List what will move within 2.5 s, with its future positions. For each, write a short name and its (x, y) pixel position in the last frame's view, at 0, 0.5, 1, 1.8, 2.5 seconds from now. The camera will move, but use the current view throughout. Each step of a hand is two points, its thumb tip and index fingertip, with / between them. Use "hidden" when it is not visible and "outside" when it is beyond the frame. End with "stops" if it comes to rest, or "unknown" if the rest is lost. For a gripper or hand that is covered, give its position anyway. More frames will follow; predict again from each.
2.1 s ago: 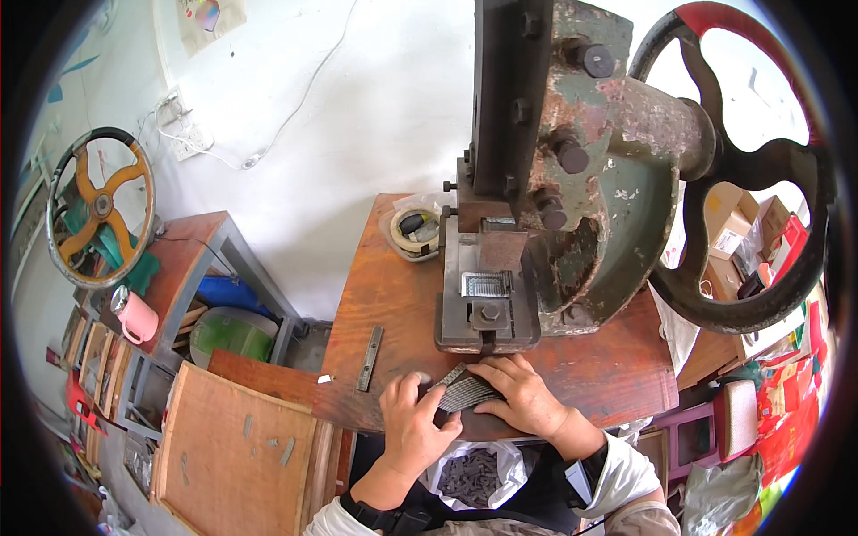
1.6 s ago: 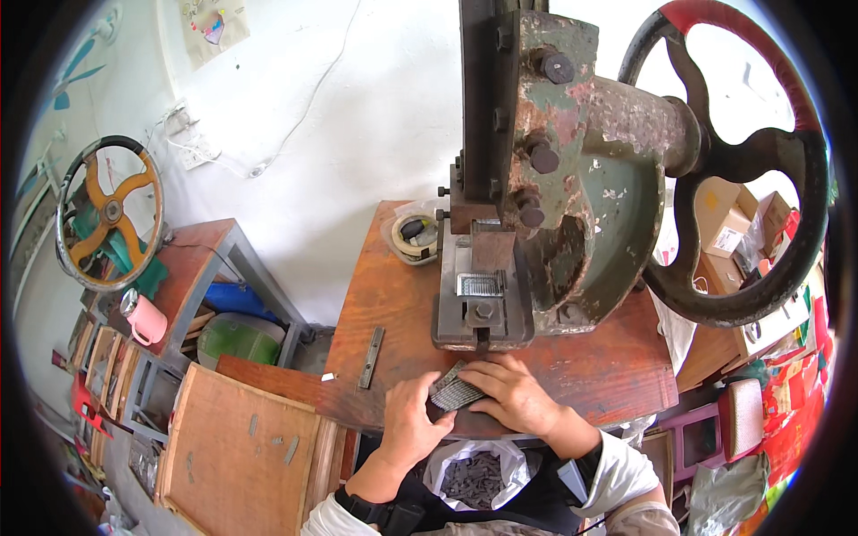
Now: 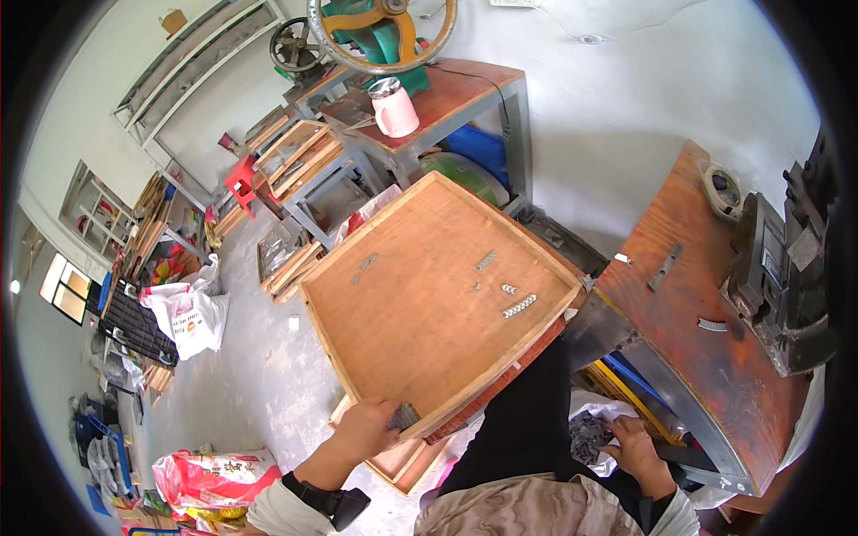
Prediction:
stack of grey metal strips: (404, 417) (393, 399) (682, 316) (758, 269) (757, 269)
left hand: (397, 436)/(400, 405) (395, 412)/(388, 397) (675, 328)/(670, 307) (760, 256)/(745, 239) (752, 251)/(756, 244)
right hand: (602, 454)/(610, 429) (600, 458)/(609, 433) (613, 467)/(622, 441) (702, 421)/(719, 399) (711, 416)/(726, 397)

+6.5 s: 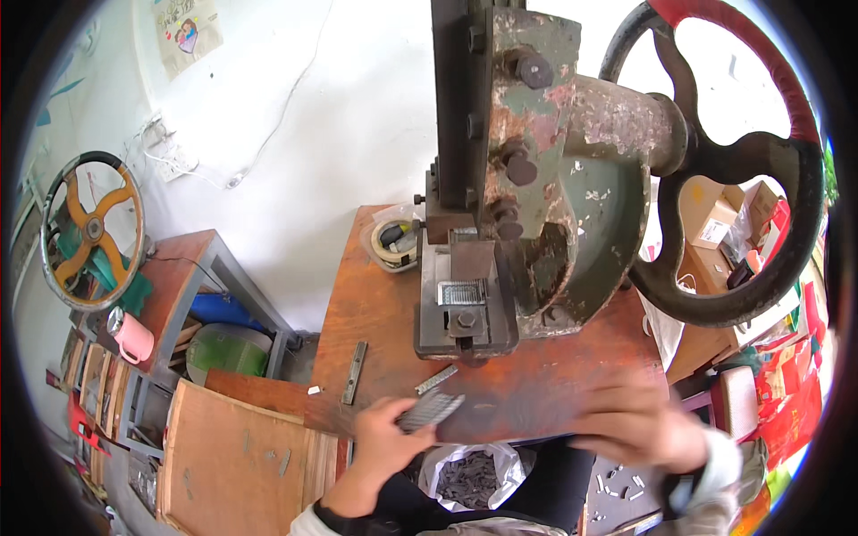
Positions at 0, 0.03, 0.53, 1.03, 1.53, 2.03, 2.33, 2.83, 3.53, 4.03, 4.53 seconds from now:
stack of grey metal strips: (429, 411) (451, 409) (464, 407) (479, 406) (448, 416) hidden hidden hidden hidden hidden hidden
long row of small metal pieces: (284, 462) (284, 462) (284, 462) (284, 462) (284, 462) (284, 462) (284, 462) (284, 462) (306, 452) (303, 457) (296, 497)
left hand: (426, 426)/(415, 402) (447, 425)/(437, 399) (468, 425)/(447, 374) (484, 426)/(464, 377) (438, 404)/(461, 406) (471, 466)/(464, 462) (445, 382)/(443, 373) (350, 443)/(341, 428) (309, 461)/(300, 459) (307, 462)/(298, 456) (304, 499)/(306, 492)
right hand: (618, 431)/(623, 392) (573, 442)/(572, 406) (477, 446)/(459, 401) (494, 421)/(482, 377) (542, 395)/(541, 374) (535, 400)/(535, 384) (534, 400)/(533, 386) (515, 371)/(509, 364) (386, 457)/(364, 453) (313, 456)/(300, 446) (300, 495)/(284, 486)

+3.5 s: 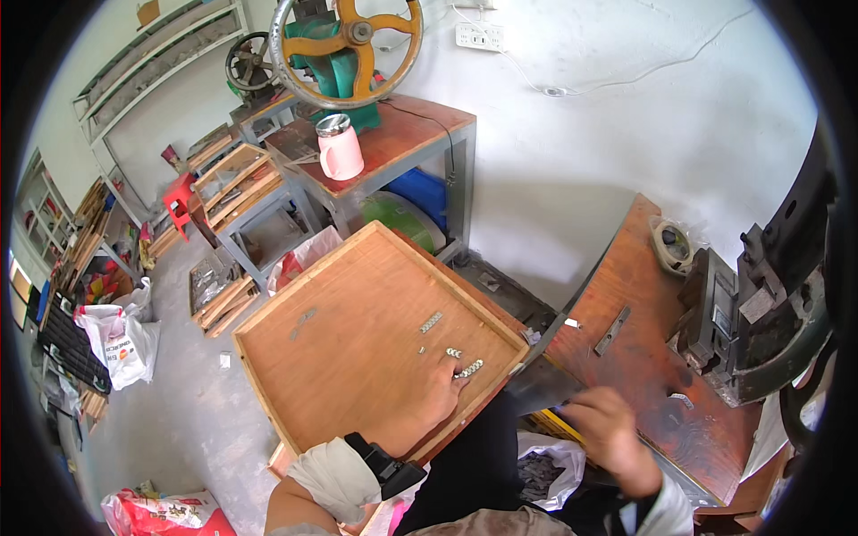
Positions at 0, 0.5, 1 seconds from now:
long row of small metal pieces: (468, 370) (462, 373) (427, 409)
left hand: (463, 380)/(455, 373) (461, 379)/(454, 369) (427, 414)/(431, 407)
right hand: (575, 418)/(566, 404) (473, 377)/(466, 361) (437, 410)/(428, 392)

